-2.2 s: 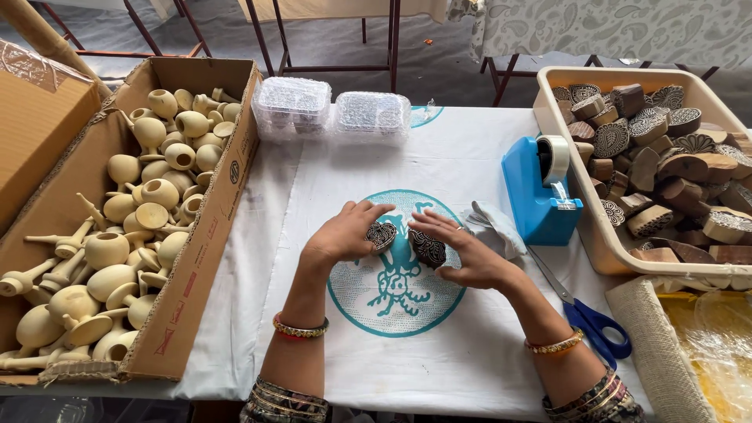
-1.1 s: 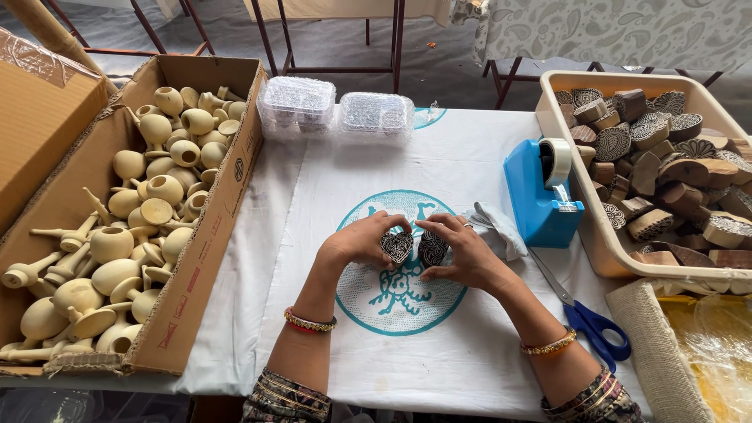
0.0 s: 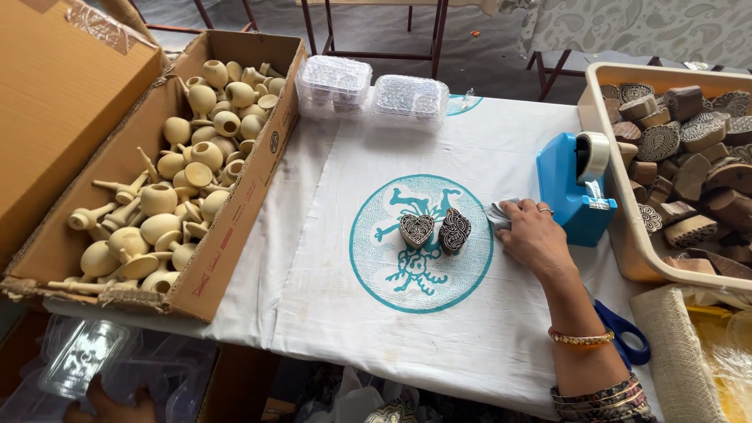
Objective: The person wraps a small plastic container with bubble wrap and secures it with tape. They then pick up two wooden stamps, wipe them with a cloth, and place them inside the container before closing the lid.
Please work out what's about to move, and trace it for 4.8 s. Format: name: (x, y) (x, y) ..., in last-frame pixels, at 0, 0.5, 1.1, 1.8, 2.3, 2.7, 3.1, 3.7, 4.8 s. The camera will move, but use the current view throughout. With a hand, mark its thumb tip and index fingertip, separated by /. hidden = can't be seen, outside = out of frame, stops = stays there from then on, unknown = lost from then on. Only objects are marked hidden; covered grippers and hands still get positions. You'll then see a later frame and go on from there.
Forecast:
grey wiping cloth: (498, 215) (502, 217) (504, 218) (539, 184) (487, 215) (517, 199) (478, 218) (464, 232) (467, 228)
clear plastic container with hinged lid: hidden hidden (286, 290) (490, 176) (516, 204) (537, 227) (509, 200) (504, 196) (500, 197)
left hand: (138, 380)/(113, 380) (109, 386)/(99, 392) (221, 247)/(217, 243) (465, 184)/(452, 159) (472, 200)/(485, 173) (487, 208)/(507, 189) (455, 195)/(471, 164) (443, 183)/(462, 162) (448, 191)/(463, 167)
right hand: (499, 234)/(503, 205) (499, 235)/(505, 207) (517, 233)/(508, 207) (537, 190)/(542, 172) (475, 226)/(485, 215) (512, 200)/(520, 193) (468, 229)/(476, 218) (465, 232)/(457, 230) (464, 234)/(466, 218)

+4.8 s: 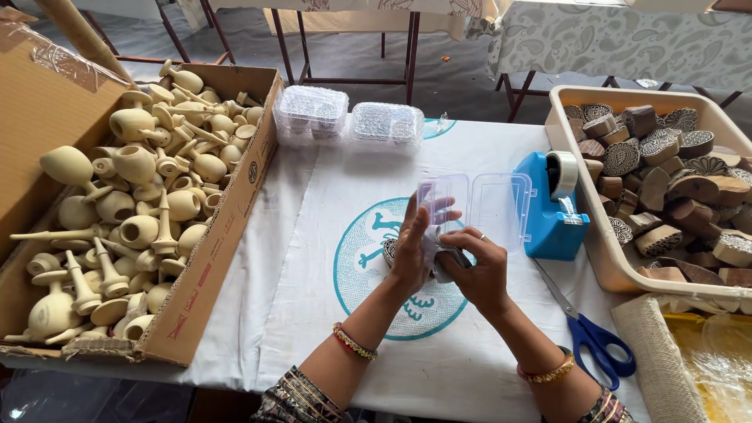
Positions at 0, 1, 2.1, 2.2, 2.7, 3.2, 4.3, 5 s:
grey wiping cloth: (441, 248) (541, 212) (506, 208) (503, 223) (494, 213) (450, 241) (481, 221) (502, 239)
clear plastic container with hinged lid: (470, 215) (448, 193) (472, 254) (468, 255) (451, 219) (426, 202) (445, 216) (406, 205)
left hand: (420, 212)/(433, 186) (384, 194)/(409, 166) (478, 258)/(484, 226) (481, 265)/(486, 228) (435, 228)/(438, 179) (456, 236)/(374, 180) (441, 244)/(439, 179) (413, 244)/(395, 182)
right hand: (439, 254)/(439, 237) (554, 214)/(556, 200) (508, 209)/(507, 204) (511, 221)/(503, 213) (489, 222)/(483, 205) (458, 244)/(452, 217) (485, 224)/(478, 198) (423, 281)/(424, 233)

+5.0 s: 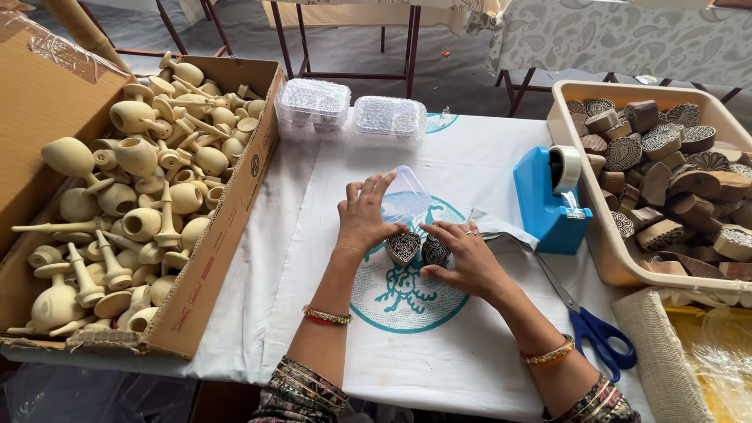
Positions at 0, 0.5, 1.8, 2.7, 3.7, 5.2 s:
heart-shaped wooden stamp: (403, 248) (403, 248) (403, 248) (388, 273) hidden (409, 245)
dark leaf-shaped wooden stamp: (435, 250) (450, 264) (464, 232) (460, 232) hidden (462, 244)
clear plastic container with hinged lid: (404, 199) (421, 219) (444, 229) (444, 224) (447, 222) (447, 238)
left hand: (411, 238)/(394, 176) (407, 238)/(413, 184) (427, 204)/(430, 197) (421, 199)/(423, 189) (421, 200)/(429, 196) (416, 269)/(430, 216)
right hand: (421, 275)/(423, 227) (445, 289)/(432, 250) (455, 248)/(454, 218) (412, 302)/(391, 260) (437, 255)/(408, 242) (488, 243)/(484, 223)

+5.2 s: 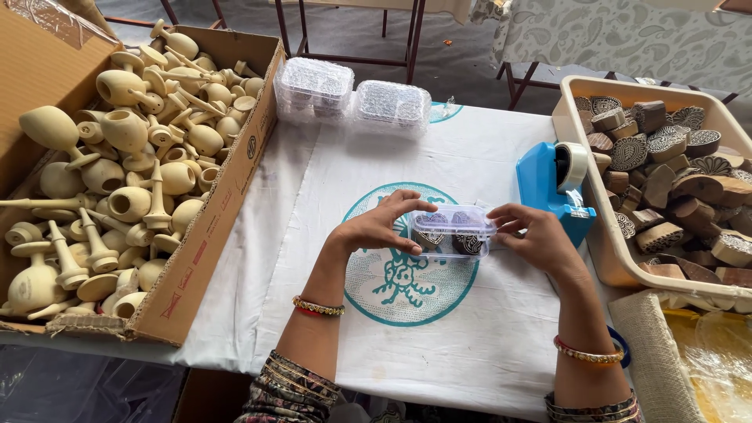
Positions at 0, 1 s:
dark leaf-shaped wooden stamp: (466, 239) (451, 233)
left hand: (418, 262)/(434, 208) (421, 247)/(436, 208)
right hand: (492, 238)/(489, 218) (453, 281)/(454, 207)

